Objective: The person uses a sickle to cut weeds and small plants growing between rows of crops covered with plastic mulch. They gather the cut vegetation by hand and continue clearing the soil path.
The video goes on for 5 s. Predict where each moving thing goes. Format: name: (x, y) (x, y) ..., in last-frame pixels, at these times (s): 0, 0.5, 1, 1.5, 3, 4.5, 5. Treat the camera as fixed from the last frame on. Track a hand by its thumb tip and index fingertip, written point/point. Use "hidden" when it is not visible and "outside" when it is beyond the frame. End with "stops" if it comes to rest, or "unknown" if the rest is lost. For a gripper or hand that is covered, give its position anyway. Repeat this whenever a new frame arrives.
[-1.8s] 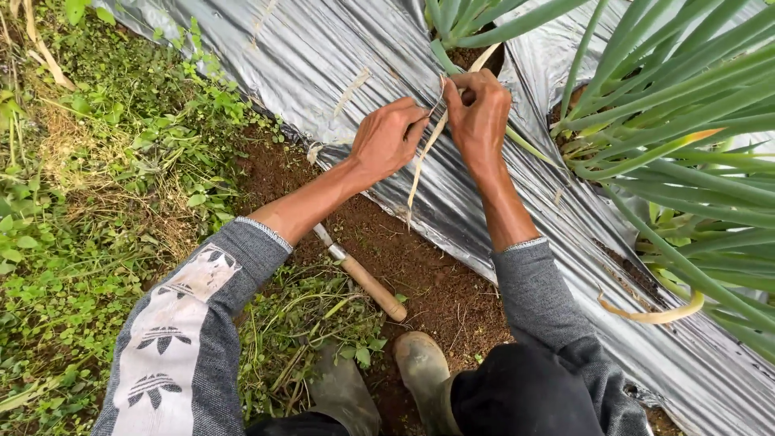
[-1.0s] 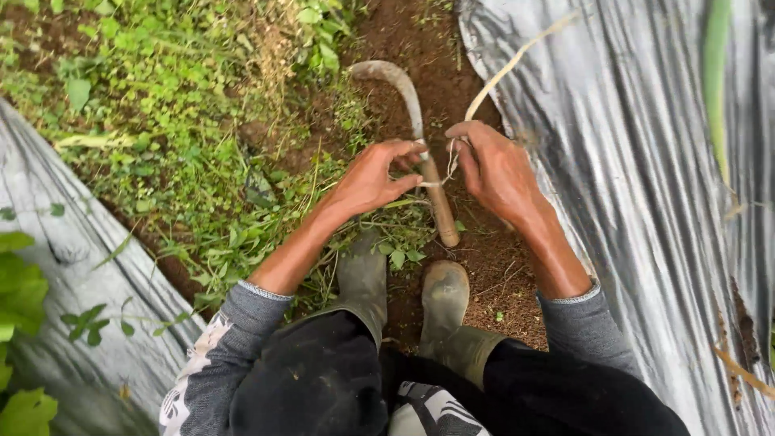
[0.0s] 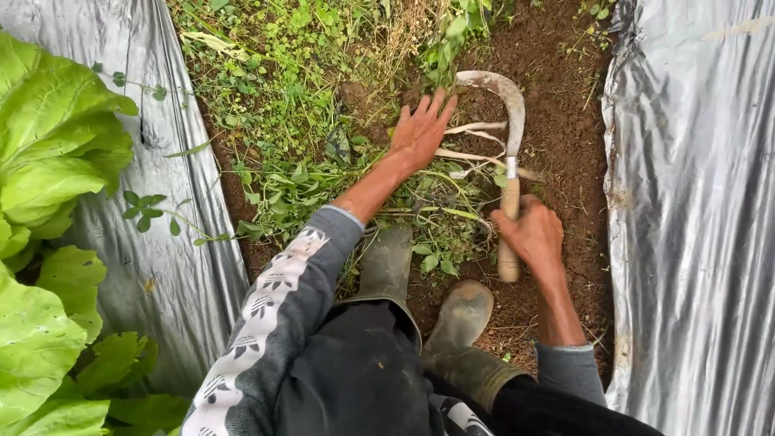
sickle with wooden handle: (511, 170) (501, 123) (512, 127) (524, 123) (509, 106) (453, 208) (452, 220)
pale dried onion leaf: (470, 140) (418, 139) (429, 151) (432, 147) (427, 151) (389, 188) (380, 202)
pile of cut green weeds: (381, 200) (372, 205) (372, 202) (371, 196) (371, 196) (355, 245) (360, 249)
left hand: (419, 134)/(455, 97) (389, 183)/(396, 169) (400, 181)/(396, 157) (416, 163)/(411, 140) (410, 163)/(401, 110) (357, 228)/(340, 206) (373, 193)/(374, 180)
right hand: (488, 213)/(515, 206) (490, 167)/(497, 162) (497, 177)/(505, 165) (501, 177)/(510, 166) (488, 169)/(492, 162) (468, 254)/(469, 253) (476, 266)/(473, 261)

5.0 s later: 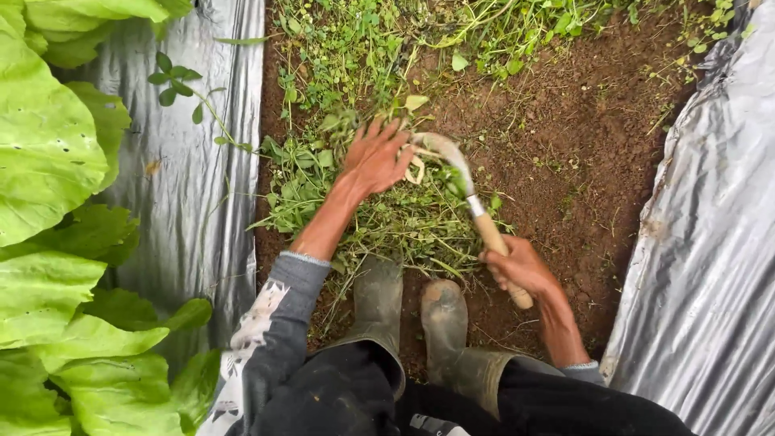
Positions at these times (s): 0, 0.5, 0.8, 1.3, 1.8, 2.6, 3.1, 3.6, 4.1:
sickle with wooden handle: (476, 207) (473, 179) (489, 155) (492, 189) (548, 174) (537, 159) (545, 142) (530, 156) (523, 143)
pale dried onion leaf: (415, 165) (392, 205) (396, 204) (399, 195) (426, 216) stops
pile of cut green weeds: (381, 206) (369, 233) (366, 228) (380, 223) stops
left hand: (414, 152)/(414, 142) (383, 201)/(377, 202) (388, 198)/(384, 167) (388, 199)/(381, 184) (432, 201)/(419, 172) stops
right hand: (488, 257)/(485, 253) (470, 218)/(471, 226) (482, 189)/(470, 208) (502, 214)/(485, 234) (527, 202)/(507, 212) (526, 182)/(505, 195) (524, 174)/(504, 184) (519, 180)/(498, 193) (519, 171)/(498, 187)

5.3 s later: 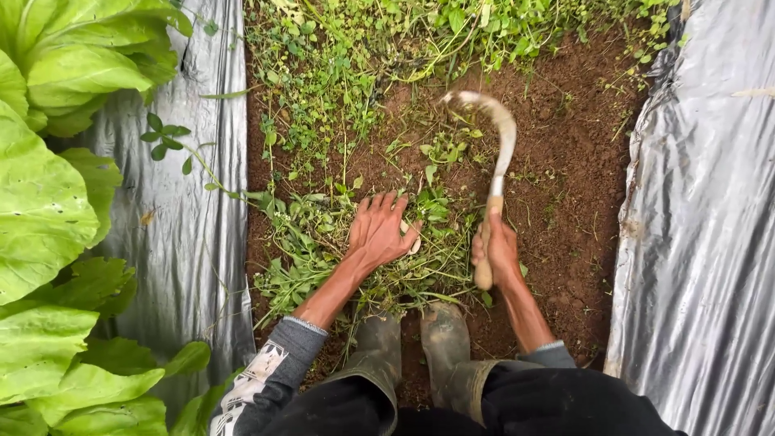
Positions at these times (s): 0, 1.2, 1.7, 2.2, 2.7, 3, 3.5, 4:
sickle with wooden handle: (496, 188) (484, 185) (478, 187) (470, 198) (461, 196) (460, 196) (472, 186) (453, 215)
right hand: (492, 214)/(476, 235) (484, 208)/(470, 228) (479, 216)/(466, 236) (475, 224)/(464, 242) (467, 218)/(461, 239) (465, 217)/(460, 238) (471, 215)/(460, 236) (463, 235)/(457, 256)

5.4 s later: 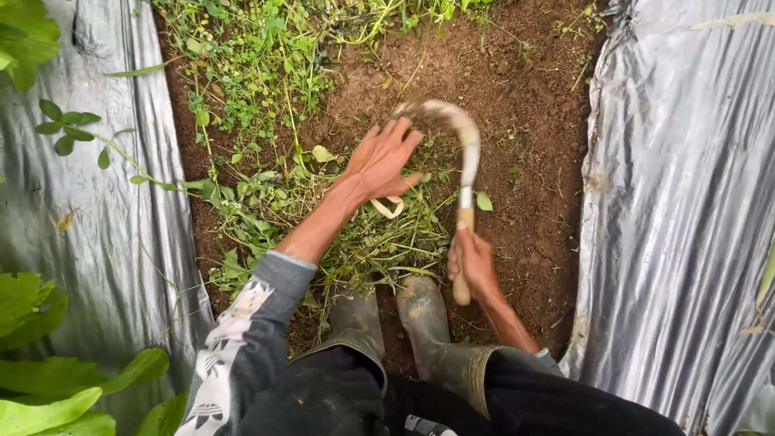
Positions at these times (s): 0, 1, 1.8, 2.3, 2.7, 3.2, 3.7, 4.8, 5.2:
sickle with wooden handle: (466, 197) (423, 120) (405, 110) (402, 123) (424, 104) (409, 116) (405, 117) (380, 95) (377, 85)
pile of cut green weeds: (351, 220) (331, 233) stops
left hand: (418, 179)/(421, 138) (355, 214)/(325, 175) (348, 216)/(320, 177) stops
right hand: (462, 228)/(452, 245) (420, 158)/(418, 183) (409, 138)/(409, 162) (412, 149)/(411, 171) (423, 140)/(419, 162) (415, 146)/(414, 169) (407, 145)/(409, 168) (384, 124)/(385, 147) (377, 119)/(380, 144)

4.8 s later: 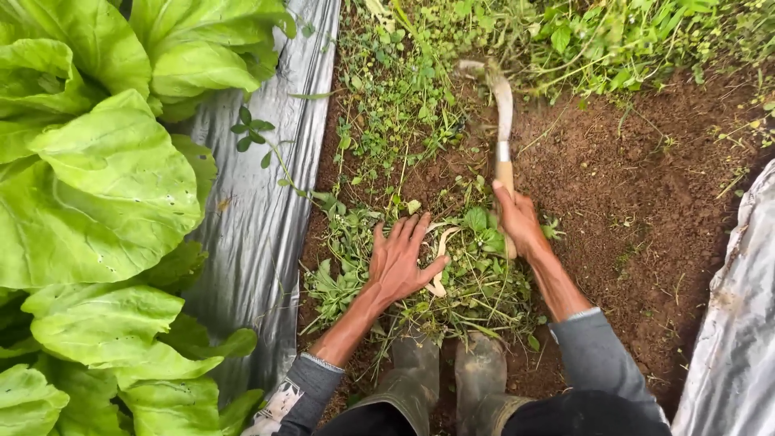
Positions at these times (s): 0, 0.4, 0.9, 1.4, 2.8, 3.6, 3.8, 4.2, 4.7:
sickle with wooden handle: (503, 153) (501, 143) (491, 157) (508, 143) (522, 160) (489, 181) (509, 190) (501, 190) (500, 235)
left hand: (445, 258)/(428, 214) (445, 259)/(427, 213) (446, 258)/(427, 214) (445, 259)/(427, 214) (446, 258)/(428, 214) (445, 257)/(428, 214) (446, 256)/(427, 213) (445, 258)/(427, 215) (446, 256)/(414, 203)
right hand: (499, 180)/(492, 200) (492, 173)/(486, 196) (487, 185)/(483, 205) (498, 182)/(489, 197) (514, 196)/(505, 215) (497, 213)/(495, 231) (508, 225)/(503, 243) (504, 228)/(503, 248) (506, 274)/(511, 289)

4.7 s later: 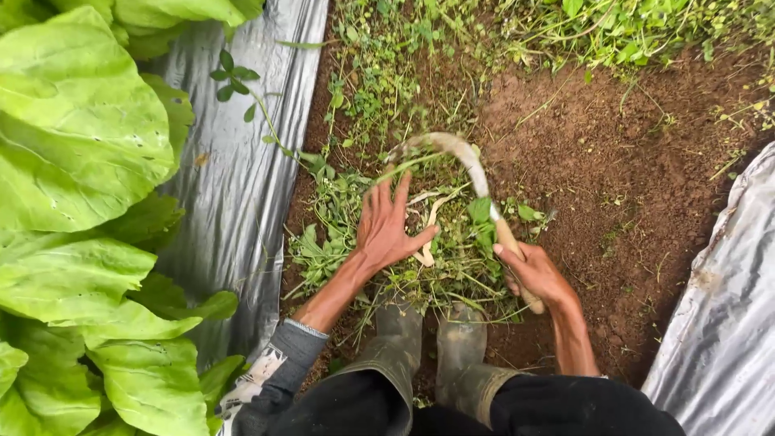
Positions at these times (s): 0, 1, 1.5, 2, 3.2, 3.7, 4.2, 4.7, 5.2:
sickle with wooden handle: (493, 211) (536, 157) (536, 148) (510, 184) (548, 162) (548, 154) (537, 156) (538, 199) (565, 191)
left hand: (438, 229)/(407, 174) (443, 222)/(432, 183) (444, 223)/(432, 184) (442, 223)/(431, 185) (444, 222)/(433, 186) (445, 222)/(434, 187) (444, 222)/(433, 186) (444, 221)/(431, 185) (487, 135)/(481, 115)
right hand: (496, 250)/(500, 266) (526, 189)/(508, 211) (525, 179)/(509, 197) (514, 204)/(504, 229) (535, 194)/(519, 213) (530, 185)/(516, 205) (523, 186)/(510, 207) (531, 228)/(521, 251) (547, 221)/(535, 240)

